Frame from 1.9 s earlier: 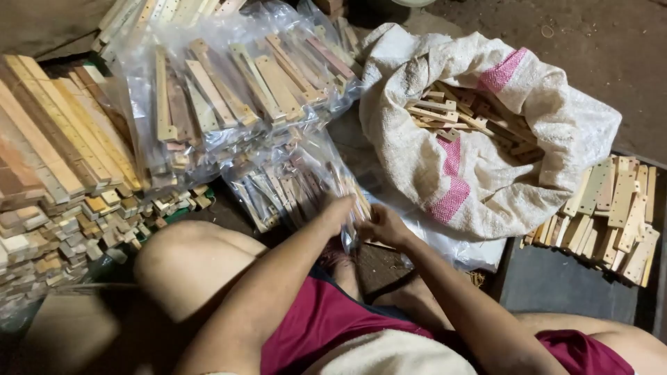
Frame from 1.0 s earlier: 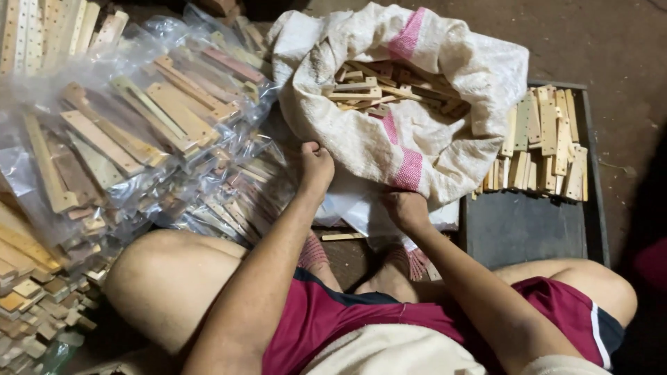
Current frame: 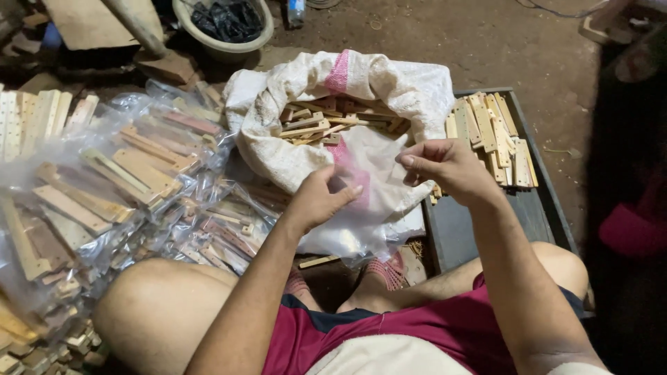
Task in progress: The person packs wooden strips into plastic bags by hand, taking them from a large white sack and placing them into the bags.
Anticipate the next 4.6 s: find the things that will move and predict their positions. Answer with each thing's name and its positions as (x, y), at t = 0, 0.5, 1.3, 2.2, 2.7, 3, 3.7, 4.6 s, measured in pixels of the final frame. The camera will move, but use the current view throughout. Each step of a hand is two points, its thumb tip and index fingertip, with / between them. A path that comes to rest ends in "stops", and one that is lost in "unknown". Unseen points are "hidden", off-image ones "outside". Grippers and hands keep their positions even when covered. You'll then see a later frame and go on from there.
clear plastic bag: (370, 177) (381, 195) (373, 195) (384, 166) (410, 168) (403, 154) (401, 163) (413, 167)
short flat wooden strip: hidden hidden hidden (483, 120) (421, 164) (413, 165) (396, 166) hidden
left hand: (357, 192)/(351, 177) (381, 179)/(385, 181) (360, 171)/(359, 173) (375, 143)/(373, 150) (406, 132)/(406, 133) (401, 133)/(402, 132) (391, 143)/(390, 140) (412, 132)/(412, 134)
right hand: (405, 161)/(400, 158) (391, 184)/(405, 197) (464, 162)/(471, 171) (517, 120)/(518, 113) (443, 170)/(433, 142) (477, 95)/(478, 84) (470, 146)/(473, 155) (422, 155)/(418, 156)

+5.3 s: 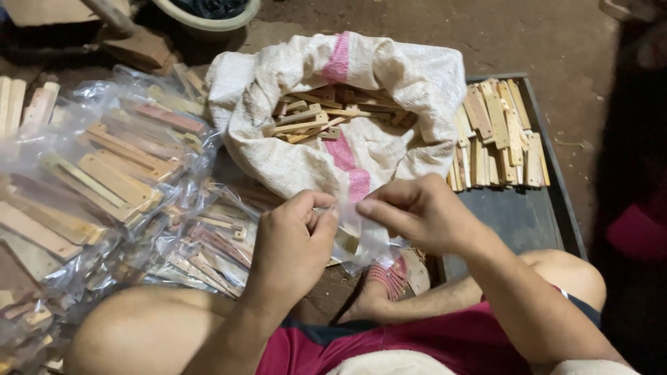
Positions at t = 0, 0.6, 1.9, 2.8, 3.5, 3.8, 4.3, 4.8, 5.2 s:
clear plastic bag: (352, 229) (320, 225) (369, 219) (345, 201) (355, 199) (346, 195) (368, 179) (392, 157) (338, 126)
long notched wooden strip: hidden hidden (365, 157) (370, 144) (394, 181) hidden hidden hidden hidden
left hand: (333, 215)/(337, 209) (302, 207)/(306, 204) (363, 186)/(363, 189) (330, 186)/(333, 183) (335, 180)/(338, 181) (342, 172)/(346, 171) (345, 160)/(352, 163) (371, 228)/(363, 195) (355, 191)/(352, 188)
right hand: (366, 211)/(362, 212) (321, 134)/(313, 118) (431, 195)/(451, 203) (404, 161)/(395, 166) (454, 187)/(446, 152) (355, 211)/(347, 195) (343, 199)/(343, 210) (442, 72)/(442, 99) (316, 238)/(332, 213)

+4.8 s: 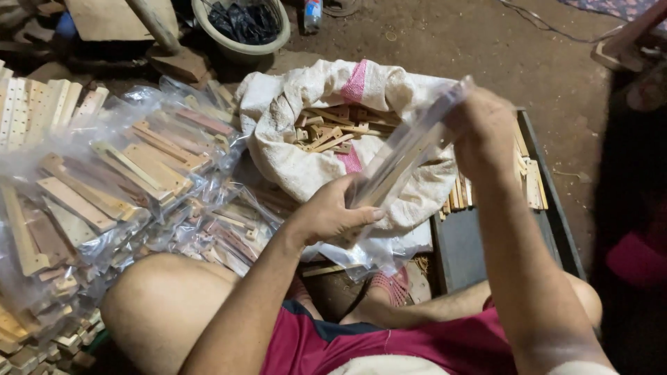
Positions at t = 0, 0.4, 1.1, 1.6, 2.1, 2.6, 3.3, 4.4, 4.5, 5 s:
clear plastic bag: (404, 156) (357, 131) (240, 223) (236, 216) (254, 221) stops
clear plastic bag: hidden hidden hidden hidden hidden (362, 228) (387, 185) (398, 221) (400, 220) (401, 212)
left hand: (383, 220)/(376, 193) (371, 186)/(366, 186) (243, 215)/(232, 227) (251, 232)/(237, 237) (311, 197)/(305, 191) (343, 190)/(340, 185) (373, 163)/(377, 170) (398, 189)/(395, 194) (391, 196)/(389, 198) (398, 194)/(393, 184)
right hand: (448, 86)/(448, 109) (331, 232)/(346, 211) (263, 269)/(270, 251) (268, 231)/(264, 218) (338, 223)/(349, 230) (367, 201)/(370, 208) (412, 183)/(407, 190) (405, 192)/(401, 218) (409, 187)/(410, 216) (464, 187)/(467, 190)

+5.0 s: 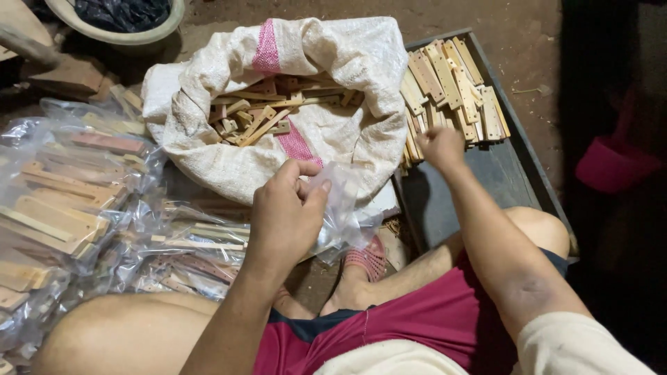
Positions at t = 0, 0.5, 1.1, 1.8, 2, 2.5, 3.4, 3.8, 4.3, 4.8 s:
clear plastic bag: (336, 206) (333, 200) (327, 189) (360, 175) (365, 180) (354, 175) (358, 177) (357, 172) (372, 173) (366, 183)
short flat wooden strip: hidden (414, 146) (408, 135) (391, 164) (378, 172) (345, 194) (351, 193) (354, 191) hidden hidden
short flat wooden strip: hidden hidden hidden hidden hidden hidden (413, 144) (450, 118) (395, 160) (367, 189)
left hand: (325, 188)/(320, 175) (314, 173)/(320, 172) (307, 150)/(314, 151) (351, 137)/(355, 148) (360, 131)/(364, 142) (333, 132)/(344, 140) (333, 134)/(341, 142) (344, 138)/(350, 147) (357, 137)/(359, 145) (355, 146)/(362, 153)
right hand: (420, 139)/(425, 140) (413, 162)/(425, 164) (404, 156)/(415, 159) (422, 165)/(423, 153) (378, 191)/(382, 162) (426, 140)/(429, 144) (412, 166)/(418, 168) (481, 122)/(482, 115) (425, 137)/(421, 126) (361, 170)/(375, 122)

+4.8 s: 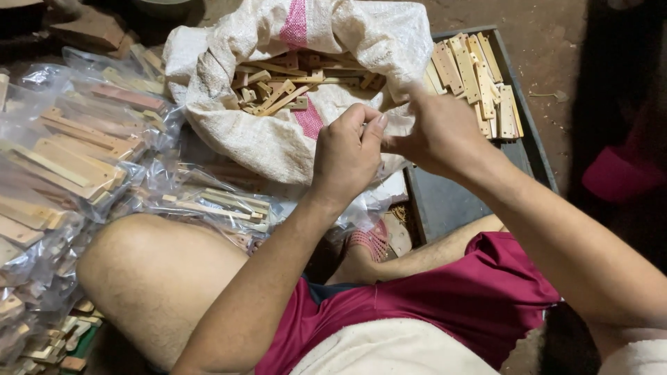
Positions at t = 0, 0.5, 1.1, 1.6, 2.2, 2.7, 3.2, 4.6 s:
clear plastic bag: (386, 156) (363, 174) (285, 176) (285, 151) (286, 160) (305, 165) (305, 169) (390, 129)
short flat wooden strip: (388, 159) (360, 182) hidden hidden hidden hidden hidden hidden
long notched wooden strip: hidden hidden hidden (288, 82) (366, 38) (343, 100) hidden (383, 142)
left hand: (379, 117)/(385, 126) (355, 153)/(358, 151) (269, 153)/(272, 145) (266, 137)/(275, 138) (264, 140)/(271, 145) (289, 138)/(292, 142) (285, 132)/(297, 123) (378, 185)/(389, 155)
right hand: (380, 145)/(398, 100) (409, 96)/(413, 113) (322, 91)/(325, 73) (319, 95)/(310, 76) outside/(443, 30) (385, 18)/(396, 55) (291, 120)/(327, 145) (425, 82)/(413, 77)

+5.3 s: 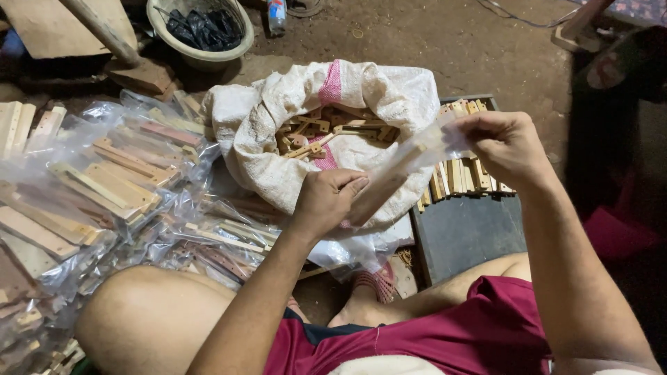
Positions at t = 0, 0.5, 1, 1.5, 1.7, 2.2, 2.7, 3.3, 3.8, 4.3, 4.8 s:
clear plastic bag: (401, 169) (460, 145) (439, 150) (385, 176) (378, 194) (357, 217) (360, 215) (335, 191) (359, 214) (354, 212) (355, 196)
long notched wooden strip: (396, 175) (456, 153) (420, 163) (383, 191) hidden hidden hidden hidden hidden hidden hidden
long notched wooden strip: hidden hidden hidden hidden hidden (358, 118) (364, 120) (393, 64) (408, 194) hidden hidden
left hand: (361, 183)/(366, 177) (380, 200)/(363, 159) (344, 163)/(356, 165) (318, 156)/(305, 163) (391, 179)/(343, 163) (344, 202)/(349, 199) (346, 190)/(347, 188) (318, 164)/(324, 163) (355, 175)/(355, 181) (359, 175)/(366, 166) (341, 169)/(346, 152)
right hand: (472, 141)/(454, 129) (501, 121)/(494, 98) (542, 134)/(528, 102) (439, 158)/(426, 139) (402, 180)/(380, 165) (367, 210)/(360, 207) (382, 124)/(385, 127) (403, 104)/(396, 105) (452, 210)/(440, 199) (367, 183)/(366, 173) (375, 155)/(375, 145)

